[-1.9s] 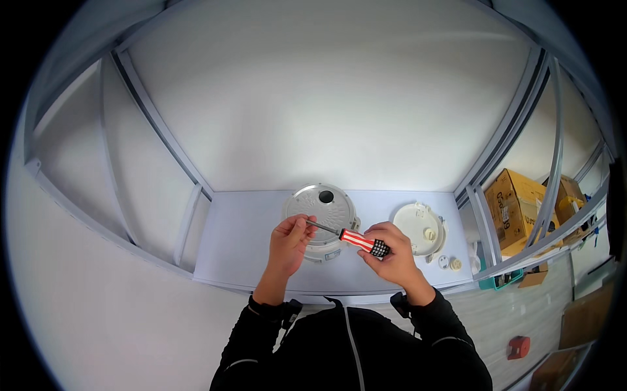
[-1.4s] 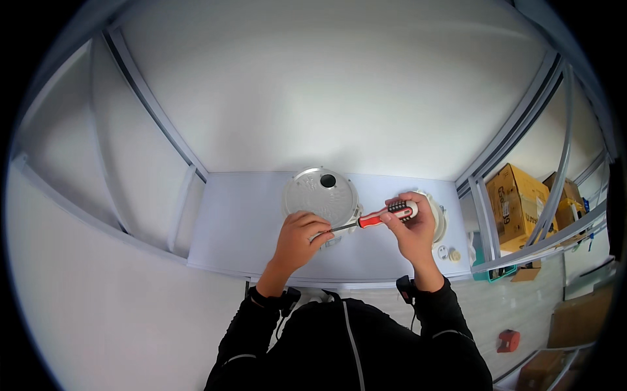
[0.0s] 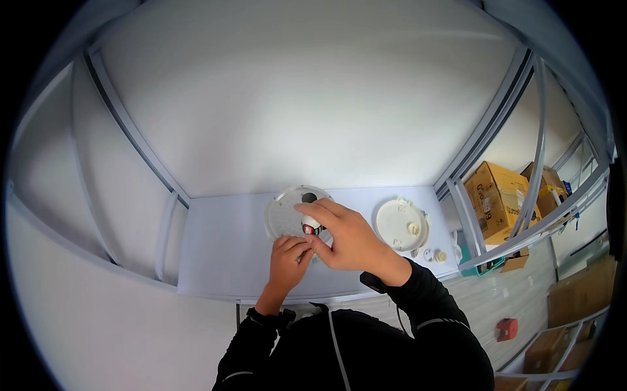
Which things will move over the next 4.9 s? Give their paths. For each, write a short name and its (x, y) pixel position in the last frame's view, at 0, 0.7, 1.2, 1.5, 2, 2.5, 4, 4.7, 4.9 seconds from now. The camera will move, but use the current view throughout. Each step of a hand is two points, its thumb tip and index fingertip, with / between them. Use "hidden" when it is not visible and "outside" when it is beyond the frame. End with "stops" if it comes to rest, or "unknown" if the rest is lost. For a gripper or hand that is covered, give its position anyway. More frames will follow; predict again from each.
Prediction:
screwdriver with stars-and-stripes handle: (311, 229) (310, 227) (311, 228) (316, 232) (311, 232) (316, 232) (347, 225) (354, 222) (361, 225)
left hand: (312, 251)/(309, 247) (312, 251)/(309, 247) (313, 250)/(309, 246) (313, 251)/(309, 247) (312, 250)/(309, 246) (310, 251)/(310, 244) (284, 242)/(279, 234) (304, 236)/(304, 232) (312, 238)/(311, 231)
right hand: (304, 239)/(301, 209) (304, 236)/(299, 204) (304, 236)/(301, 206) (310, 234)/(306, 204) (307, 243)/(302, 207) (309, 238)/(303, 203) (341, 228)/(361, 194) (354, 229)/(385, 193) (362, 229)/(393, 194)

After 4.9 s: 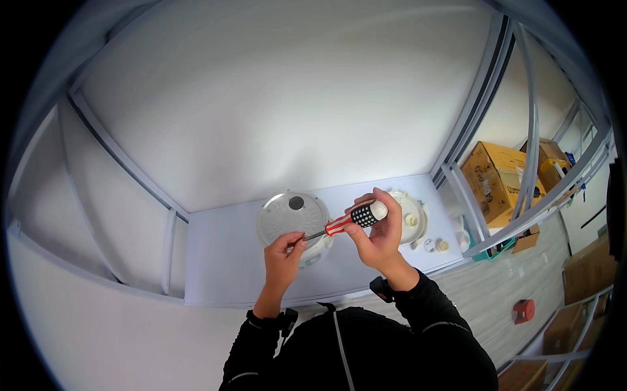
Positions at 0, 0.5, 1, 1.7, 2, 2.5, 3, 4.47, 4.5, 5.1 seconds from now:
screwdriver with stars-and-stripes handle: (342, 225) (371, 220) (377, 254) (321, 304) (313, 298) (302, 261) (288, 238) (275, 240) (277, 241) (278, 251)
left hand: (303, 241)/(301, 234) (309, 239)/(310, 231) (317, 246)/(320, 239) (287, 275)/(289, 269) (287, 279)/(289, 271) (287, 257)/(283, 252) (287, 251)/(282, 245) (296, 258)/(289, 253) (297, 259)/(290, 254) (300, 262)/(296, 258)
right hand: (343, 229)/(372, 189) (378, 223)/(412, 190) (381, 258)/(428, 234) (324, 312)/(375, 296) (316, 305)/(367, 284) (301, 268)/(332, 239) (287, 244)/(304, 206) (273, 246)/(270, 204) (273, 246)/(271, 205) (274, 254)/(273, 225)

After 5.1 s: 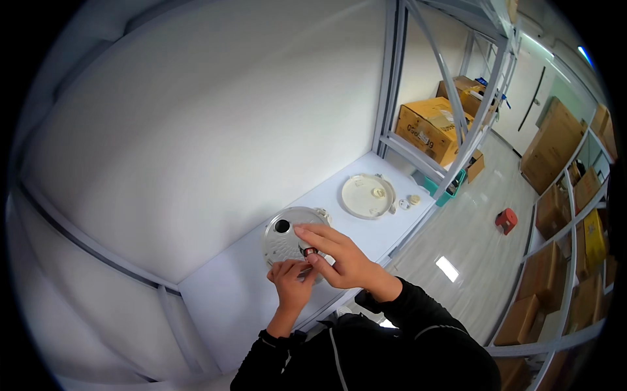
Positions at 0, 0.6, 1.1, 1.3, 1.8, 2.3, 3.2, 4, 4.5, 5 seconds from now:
screwdriver with stars-and-stripes handle: (310, 253) (314, 253) (306, 250) (304, 249) (305, 248) (298, 249) (310, 248) (338, 236) (368, 208) (385, 198)
white cooker with round metal plate: (293, 239) (293, 239) (293, 239) (293, 239) (293, 239) (293, 239) (293, 239) (298, 239) (304, 234) (314, 231)
left hand: (314, 268)/(310, 267) (310, 269)/(308, 266) (310, 270)/(309, 266) (311, 271)/(309, 266) (312, 271)/(309, 266) (313, 270)/(310, 266) (313, 270)/(312, 266) (314, 276)/(311, 265) (340, 257)/(332, 249) (353, 243)/(342, 231)
right hand: (304, 261)/(296, 230) (309, 257)/(302, 230) (300, 252)/(295, 224) (300, 254)/(293, 223) (299, 252)/(293, 219) (293, 257)/(284, 220) (305, 248)/(309, 209) (335, 242)/(355, 205) (363, 215)/(382, 177) (382, 203)/(396, 168)

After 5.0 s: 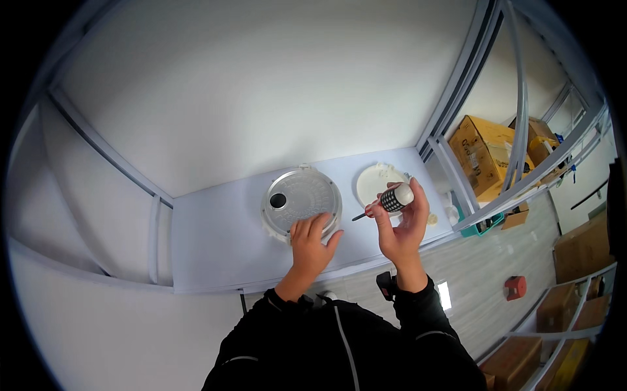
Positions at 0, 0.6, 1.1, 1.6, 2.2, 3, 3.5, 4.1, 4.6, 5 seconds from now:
screwdriver with stars-and-stripes handle: (379, 205) (361, 209) (354, 208) (354, 208) (365, 217) (359, 214) (355, 208) (363, 205) (319, 212) (302, 220)
left hand: (336, 232)/(328, 216) (284, 231)/(279, 226) (290, 224)/(288, 222) (302, 226)/(301, 220) (302, 223)/(301, 214) (297, 221)/(299, 214) (293, 220)/(294, 215) (319, 230)/(315, 222) (299, 247)/(296, 228) (294, 248)/(295, 233)
right hand: (374, 209)/(406, 178) (356, 214)/(386, 179) (349, 214)/(377, 178) (349, 215)/(374, 180) (369, 225)/(416, 195) (361, 224)/(405, 197) (367, 214)/(395, 191) (372, 206)/(400, 170) (324, 216)/(345, 180) (306, 224)/(320, 189)

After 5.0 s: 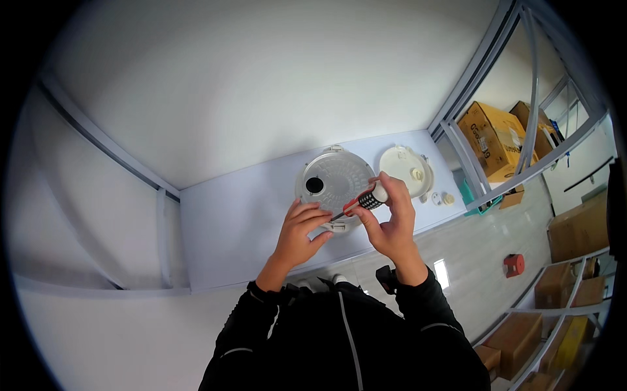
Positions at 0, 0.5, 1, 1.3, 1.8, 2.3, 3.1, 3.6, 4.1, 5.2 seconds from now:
screwdriver with stars-and-stripes handle: (356, 205) (344, 208) (341, 198) (338, 196) (334, 200) (330, 202) (336, 202) (334, 200) (333, 201) (328, 198)
left hand: (330, 235)/(331, 219) (330, 229)/(329, 217) stops
right hand: (356, 208)/(378, 172) (334, 214)/(355, 179) (332, 201)/(357, 163) (323, 201)/(347, 157) (326, 206)/(337, 163) (320, 209)/(332, 167) (324, 207)/(342, 167) (320, 207)/(329, 169) (326, 208)/(330, 166) (316, 206)/(328, 170)

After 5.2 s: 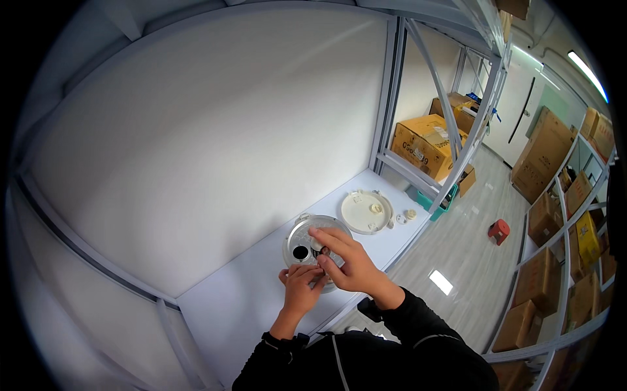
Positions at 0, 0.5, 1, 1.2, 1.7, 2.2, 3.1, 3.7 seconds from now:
screwdriver with stars-and-stripes handle: (319, 253) (326, 256) (324, 255) (320, 256) (348, 243) (365, 249) (404, 226) (406, 217)
white cooker with round metal plate: (315, 246) (315, 246) (315, 246) (315, 246) (315, 246) (315, 246) (333, 241) (333, 241)
left hand: (325, 279)/(322, 274) (325, 279)/(321, 273) (326, 278)/(323, 272) (325, 279)/(322, 273) (319, 279)/(317, 272) (316, 279)/(314, 274) (349, 262)/(329, 255) (323, 264)/(319, 262)
right hand: (312, 264)/(311, 232) (319, 261)/(314, 230) (318, 261)/(315, 228) (317, 265)/(311, 229) (342, 248)/(358, 211) (360, 252)/(385, 220) (398, 232)/(416, 199) (402, 223)/(414, 189)

